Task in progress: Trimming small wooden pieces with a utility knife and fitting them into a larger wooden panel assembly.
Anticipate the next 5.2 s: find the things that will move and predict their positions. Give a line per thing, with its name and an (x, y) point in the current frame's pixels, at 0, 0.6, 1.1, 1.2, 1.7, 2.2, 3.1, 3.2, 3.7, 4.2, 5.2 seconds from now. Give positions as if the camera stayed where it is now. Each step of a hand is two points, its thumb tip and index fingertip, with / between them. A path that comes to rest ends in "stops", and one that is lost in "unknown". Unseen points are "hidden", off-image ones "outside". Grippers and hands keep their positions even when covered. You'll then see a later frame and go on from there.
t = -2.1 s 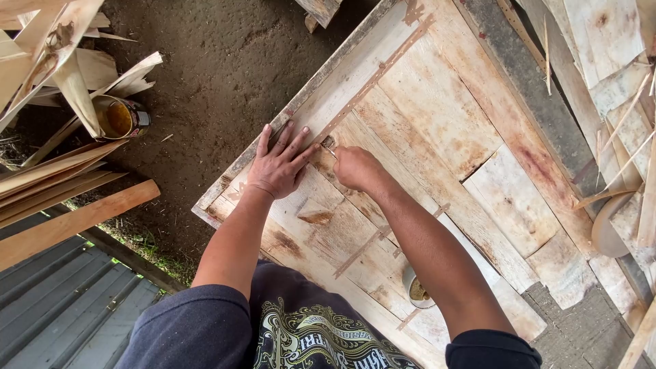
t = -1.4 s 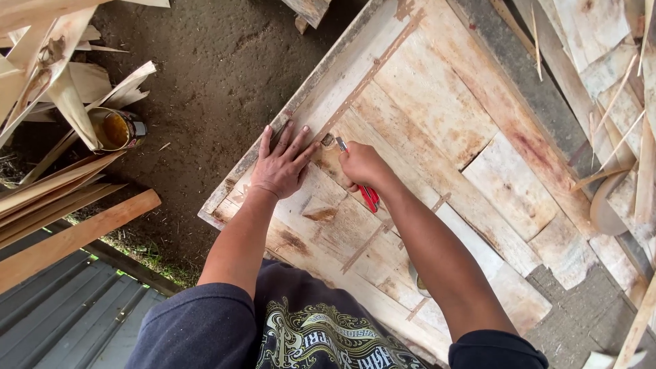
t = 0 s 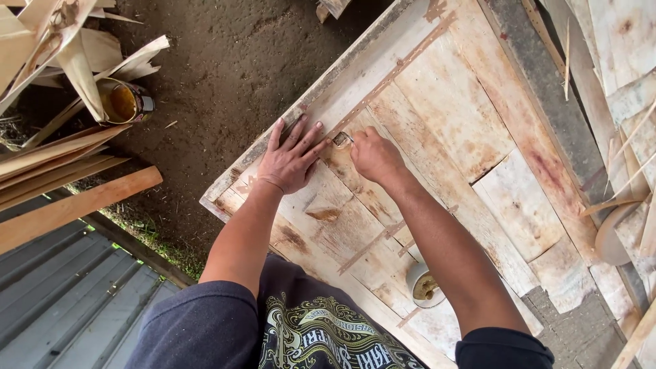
red utility knife: (352, 141) (352, 140) (349, 139) (349, 139) (349, 139) (352, 141) (352, 140) (350, 140) (347, 138) (350, 139) (396, 137)
right hand: (353, 146)/(360, 145) (352, 145)/(359, 145) (351, 147)/(357, 145) (352, 147)/(358, 145) (352, 146)/(357, 146) (354, 150)/(361, 150) (355, 148)/(362, 149) (352, 148)/(360, 147) (349, 149)/(356, 147) (346, 146)/(355, 156) (368, 139)/(367, 140)

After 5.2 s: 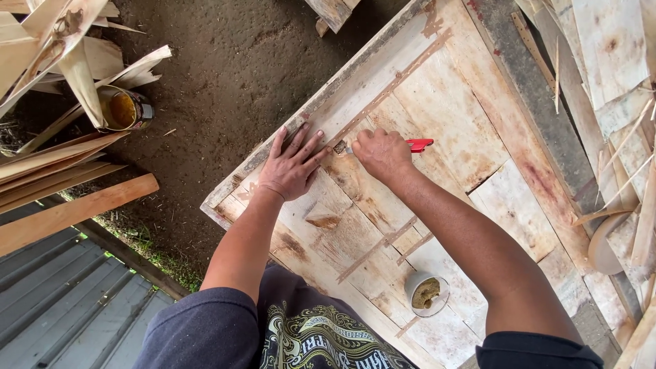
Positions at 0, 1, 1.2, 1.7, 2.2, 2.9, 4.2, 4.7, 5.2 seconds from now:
red utility knife: (395, 147) (354, 149) (354, 150) (353, 149) (360, 152) (344, 142) (379, 142) (387, 111) (391, 93)
right hand: (367, 149)/(367, 150) (354, 157)/(363, 158) (354, 160)/(362, 163) (350, 158)/(358, 165) (355, 154)/(361, 163) (345, 147)/(351, 146) (375, 129)/(381, 127) (378, 109)/(381, 102) (392, 102)/(400, 51)

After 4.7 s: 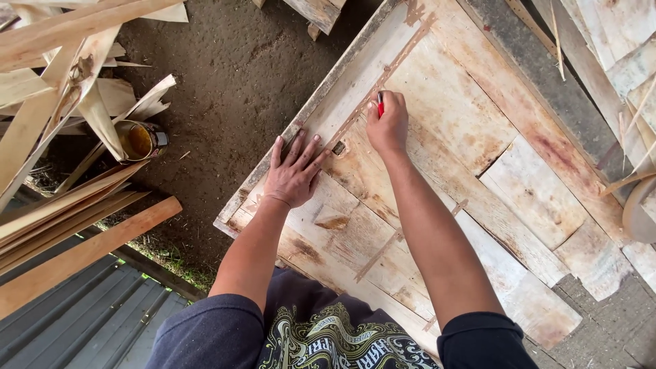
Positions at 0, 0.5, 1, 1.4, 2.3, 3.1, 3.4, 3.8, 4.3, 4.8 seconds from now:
red utility knife: (380, 106) (382, 88) (354, 210) (351, 222) (355, 174) (323, 195) (316, 190) (314, 191) (325, 191) (342, 177)
small wood veneer scrap: (332, 219) (332, 219) (332, 219) (328, 218) (330, 159) (330, 155) (328, 153) (328, 154) (329, 156) (329, 159)
left hand: (319, 171)/(331, 150) (321, 171)/(331, 148) (323, 172)/(327, 146) (315, 172)/(320, 147) (314, 157)/(322, 150) (315, 156)/(322, 149) (316, 157)/(321, 149) (316, 157)/(321, 149) (314, 159)/(321, 149) (314, 164)/(320, 149)
right hand: (371, 105)/(374, 98) (385, 96)/(385, 44) (338, 214)/(349, 201) (337, 217)/(345, 216) (341, 161)/(349, 165) (333, 162)/(334, 167) (327, 165)/(326, 170) (324, 166)/(324, 171) (326, 166)/(334, 172) (330, 168)/(352, 162)

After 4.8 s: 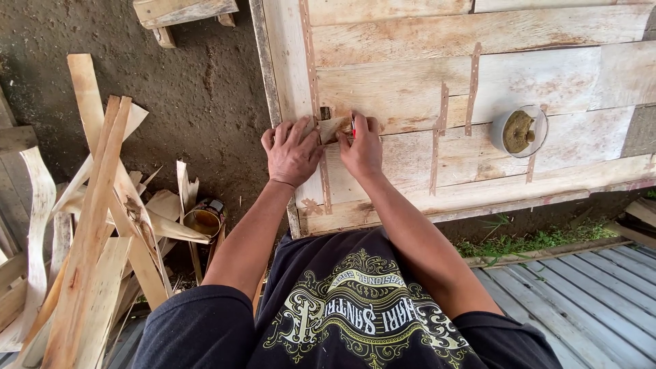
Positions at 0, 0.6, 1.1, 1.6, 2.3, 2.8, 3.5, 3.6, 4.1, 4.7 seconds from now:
red utility knife: (354, 131) (356, 130) (362, 145) (354, 159) (347, 143) (336, 170) (329, 170) stops
small wood veneer scrap: (330, 131) (331, 132) (333, 133) (327, 138) (323, 133) (322, 132) stops
left hand: (323, 145)/(317, 130) (321, 145)/(319, 129) (321, 146)/(317, 132) (320, 140)/(311, 133) (315, 128)/(309, 124) (313, 127)/(309, 125) (316, 127)/(308, 126) (315, 126)/(309, 126) (314, 122)/(312, 119) (310, 125)/(312, 125)
right hand: (338, 134)/(351, 113) (343, 131)/(351, 119) (342, 132)/(348, 125) (333, 141)/(338, 143) (329, 139)/(339, 141) (328, 148)/(331, 151) (314, 139)/(322, 143) (315, 142)/(321, 143) stops

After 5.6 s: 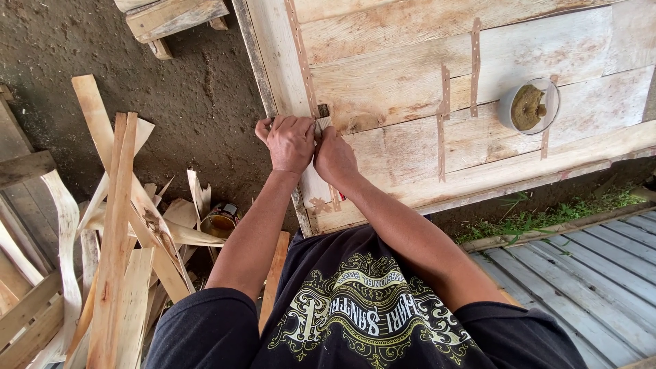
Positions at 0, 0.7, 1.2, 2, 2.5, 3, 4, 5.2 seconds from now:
red utility knife: (331, 169) (334, 172) (334, 174) (331, 169) (332, 171) (333, 175) (359, 181) (361, 109)
small wood veneer scrap: (320, 129) (320, 126) (320, 127) (321, 127) (322, 126) (322, 126) (324, 139) (357, 103)
left hand: (314, 125)/(311, 125) (311, 122)/(309, 128) (310, 123)/(307, 127) (312, 126)/(306, 128) (310, 125)/(307, 128) (310, 123)/(307, 126) (314, 129)/(314, 129) (349, 100)/(346, 102)
right hand: (320, 146)/(326, 143) (314, 140)/(324, 143) (309, 139)/(323, 145) (317, 151)/(324, 149) (310, 134)/(321, 146) (320, 154)/(322, 154) (345, 155)/(346, 163) (357, 116)/(363, 117)

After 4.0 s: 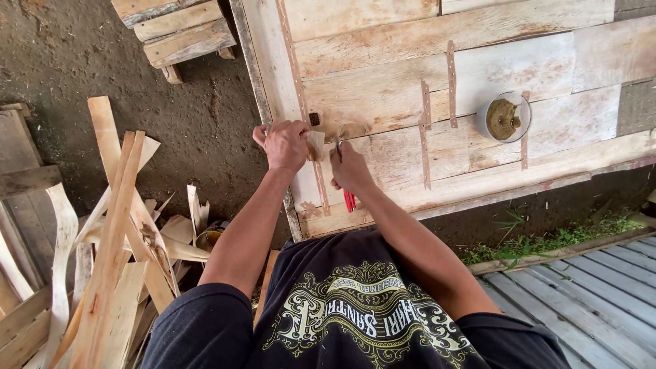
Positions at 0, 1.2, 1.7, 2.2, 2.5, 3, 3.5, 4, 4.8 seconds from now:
red utility knife: (344, 178) (347, 115) (346, 113) (357, 138) (355, 141) (354, 147) (353, 150) (353, 158) (380, 148)
small wood veneer scrap: (314, 144) (344, 110) (344, 108) (343, 108) (344, 107) (345, 107) (346, 109) (346, 113) (347, 125)
left hand: (304, 135)/(304, 134) (337, 107)/(334, 109) (335, 103)/(333, 110) (336, 105)/(337, 104) (337, 116)/(336, 102) (337, 124)/(336, 104) (334, 127)/(334, 104) (334, 131)/(335, 105) (335, 119)/(349, 105)
right hand: (331, 153)/(332, 162) (344, 121)/(350, 123) (345, 120)/(350, 122) (345, 119)/(349, 122) (347, 118)/(347, 120) (346, 119)/(345, 123) (344, 122)/(345, 127) (340, 132)/(339, 136) (368, 123)/(372, 126)

